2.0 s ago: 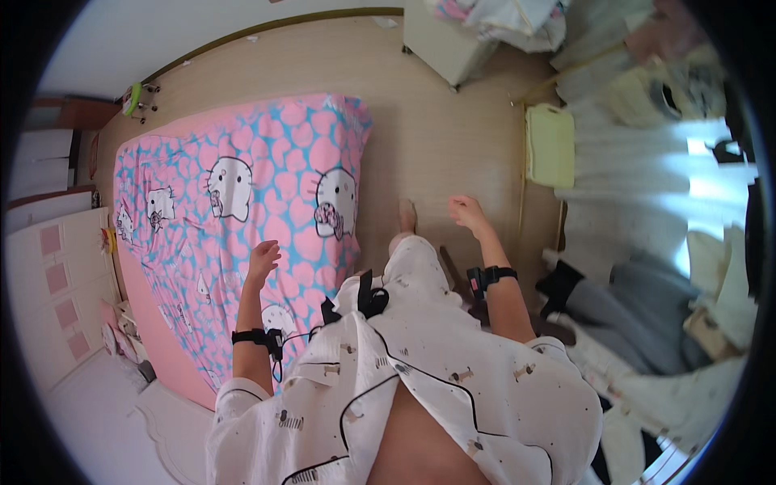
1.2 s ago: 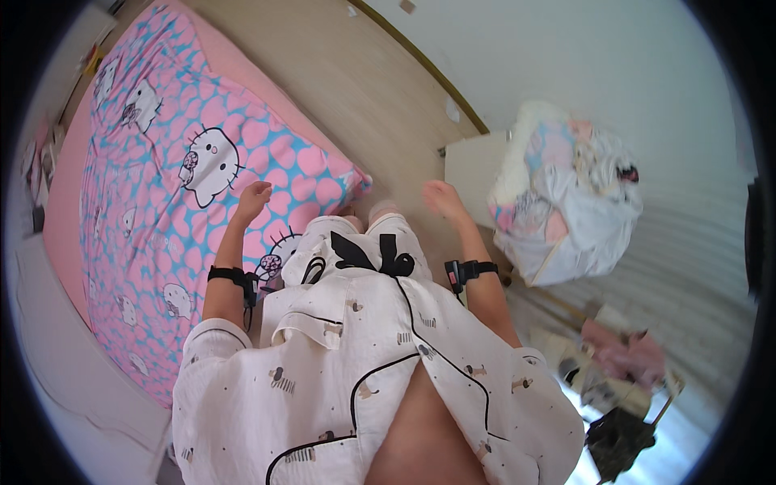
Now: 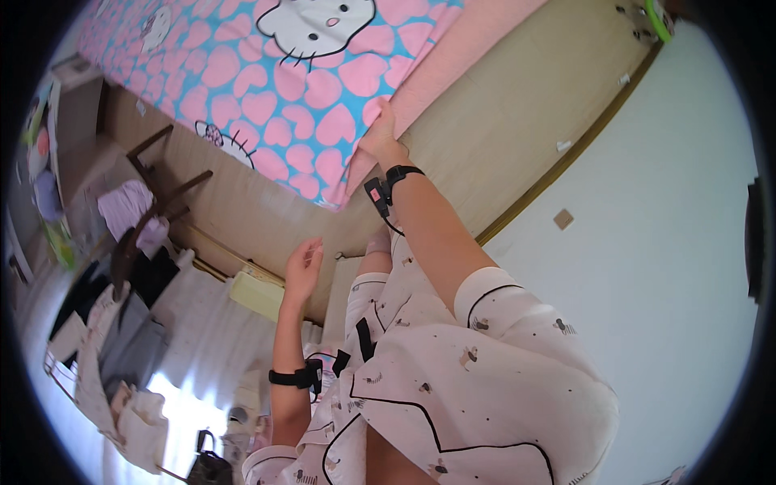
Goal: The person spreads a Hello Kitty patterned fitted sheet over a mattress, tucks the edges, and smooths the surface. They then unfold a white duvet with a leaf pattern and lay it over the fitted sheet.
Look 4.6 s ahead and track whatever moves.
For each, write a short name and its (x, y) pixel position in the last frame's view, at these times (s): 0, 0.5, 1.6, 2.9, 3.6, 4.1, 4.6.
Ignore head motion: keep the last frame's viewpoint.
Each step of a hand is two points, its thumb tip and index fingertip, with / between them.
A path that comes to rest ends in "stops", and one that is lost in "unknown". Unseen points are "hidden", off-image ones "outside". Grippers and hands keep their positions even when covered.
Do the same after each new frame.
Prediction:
pink and blue Hello Kitty sheet: (261, 67) (337, 60) (314, 59) outside outside outside outside
left hand: (321, 247)/(321, 239) (364, 224)/(370, 217) (351, 225)/(351, 218) (421, 106)/(422, 107) (467, 8)/(468, 9) outside outside
right hand: (376, 99)/(356, 99) (393, 128)/(375, 126) (477, 121)/(473, 119) (532, 57)/(528, 58) outside outside unknown

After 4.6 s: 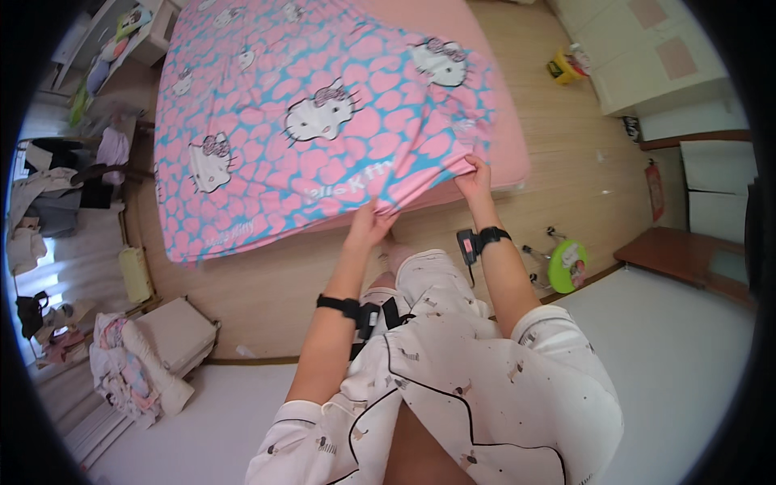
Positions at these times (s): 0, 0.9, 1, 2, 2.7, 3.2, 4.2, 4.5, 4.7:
pink and blue Hello Kitty sheet: (303, 115) (395, 67) (398, 61) (435, 76) (447, 50) (410, 96) (388, 63) (390, 26) (391, 16)
left hand: (376, 198)/(385, 195) (501, 135)/(504, 138) (504, 136)/(508, 140) (571, 172)/(561, 167) (593, 173)/(574, 173) (577, 195)/(559, 197) (550, 121)/(534, 126) (544, 74)/(529, 73) (550, 88)/(545, 87)
right hand: (467, 157)/(463, 146) (515, 149)/(501, 155) (514, 143)/(500, 152) (575, 152)/(559, 152) (540, 129)/(539, 152) (496, 35)/(485, 43) (535, 71)/(528, 75) (531, 74)/(531, 76) (509, 64)/(508, 73)

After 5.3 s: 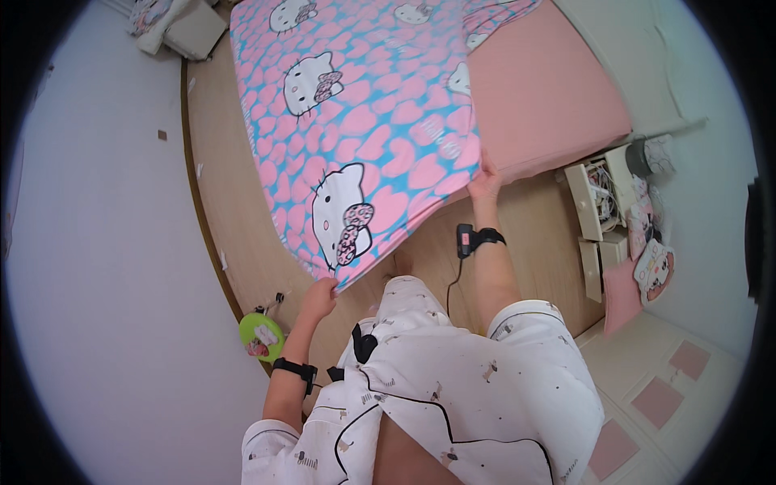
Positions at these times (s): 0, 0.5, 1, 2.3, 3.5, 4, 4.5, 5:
pink and blue Hello Kitty sheet: (352, 103) (377, 101) (444, 57) (529, 68) (555, 49) (626, 75) (615, 71) (603, 49)
left hand: (333, 293)/(336, 285) (347, 284)/(342, 274) (480, 185)/(476, 171) (494, 206)/(490, 197) (574, 185)/(571, 185) (648, 138)/(637, 133) (637, 141)/(632, 139) (651, 135)/(648, 135)
right hand: (486, 156)/(480, 145) (496, 187)/(494, 173) (487, 177)/(474, 170) (602, 150)/(594, 141) (611, 123)/(608, 117) (652, 154)/(650, 147) (638, 160)/(627, 160) (616, 115)/(596, 122)

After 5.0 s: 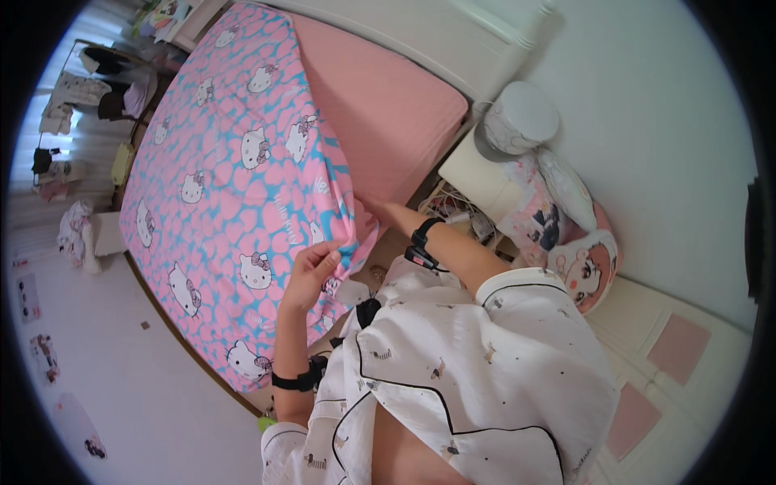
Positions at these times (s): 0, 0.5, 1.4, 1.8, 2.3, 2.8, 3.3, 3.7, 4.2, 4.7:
pink and blue Hello Kitty sheet: (230, 188) (239, 163) (270, 131) (299, 118) (301, 146) (299, 157) (299, 159) (302, 151) (304, 161) (308, 146)
left hand: (339, 254)/(346, 246) (331, 273)/(335, 268) (414, 152)/(409, 139) (416, 143)/(416, 136) (369, 192)/(365, 191) (373, 226)/(371, 225) (383, 229)/(382, 229) (364, 212)/(358, 211) (388, 229)/(383, 231) (382, 205)/(364, 199)
right hand: (357, 182)/(349, 202) (369, 131)/(354, 138) (409, 135)/(403, 134) (415, 168)/(408, 154) (454, 126)/(456, 131) (437, 126)/(446, 118) (431, 173)/(446, 159) (444, 165)/(463, 165) (439, 162)/(436, 167) (429, 129)/(437, 120)

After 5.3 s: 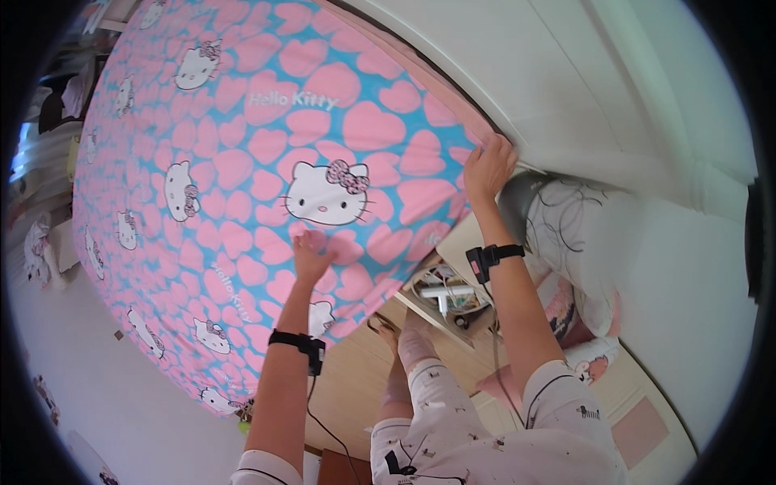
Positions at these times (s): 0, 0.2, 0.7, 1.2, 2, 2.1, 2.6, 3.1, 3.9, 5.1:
pink and blue Hello Kitty sheet: (230, 194) (218, 197) (213, 193) (212, 201) (241, 190) (240, 192) (242, 186) (240, 188) (235, 207) (257, 276)
left hand: (334, 253)/(305, 230) (341, 266)/(308, 236) (337, 265)/(336, 261) (353, 262)/(349, 263) (364, 262)/(349, 249) (364, 263)/(348, 249) (361, 262)/(345, 246) (363, 261)/(344, 246) (371, 293)/(360, 270) (359, 316)/(364, 314)
right hand: (481, 146)/(491, 136) (440, 122)/(454, 115) (443, 94)/(452, 93) (475, 87)/(477, 87) (477, 158)/(491, 150) (477, 155)/(486, 152) (467, 149)/(483, 141) (496, 144)/(501, 146) (471, 181)/(452, 177) (406, 262)/(416, 250)

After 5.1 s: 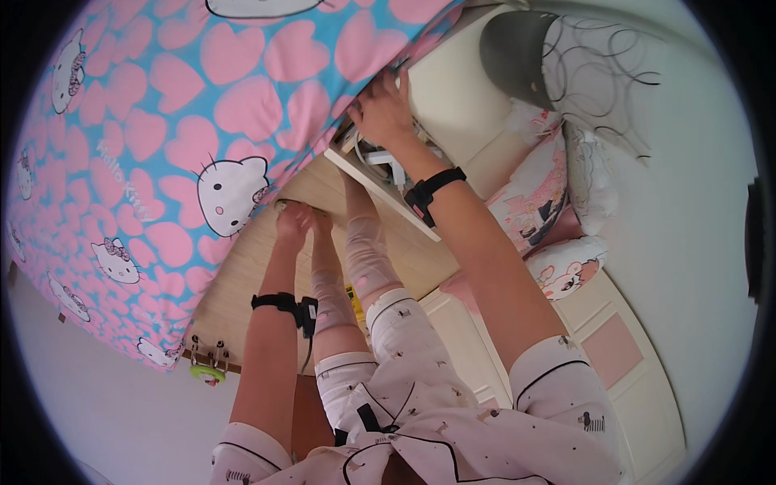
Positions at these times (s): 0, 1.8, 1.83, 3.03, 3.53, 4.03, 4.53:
pink and blue Hello Kitty sheet: (145, 152) (191, 69) (193, 65) outside outside outside outside
left hand: (291, 199)/(297, 197) (331, 129)/(338, 123) (342, 124)/(349, 117) (460, 25)/(449, 19) (493, 3)/(479, 11) (481, 3)/(482, 19) outside
right hand: (356, 106)/(369, 91) (398, 64)/(401, 64) (398, 64)/(401, 63) (391, 69)/(396, 69) (392, 67)/(396, 69) (392, 70)/(392, 60) (392, 75)/(396, 73)

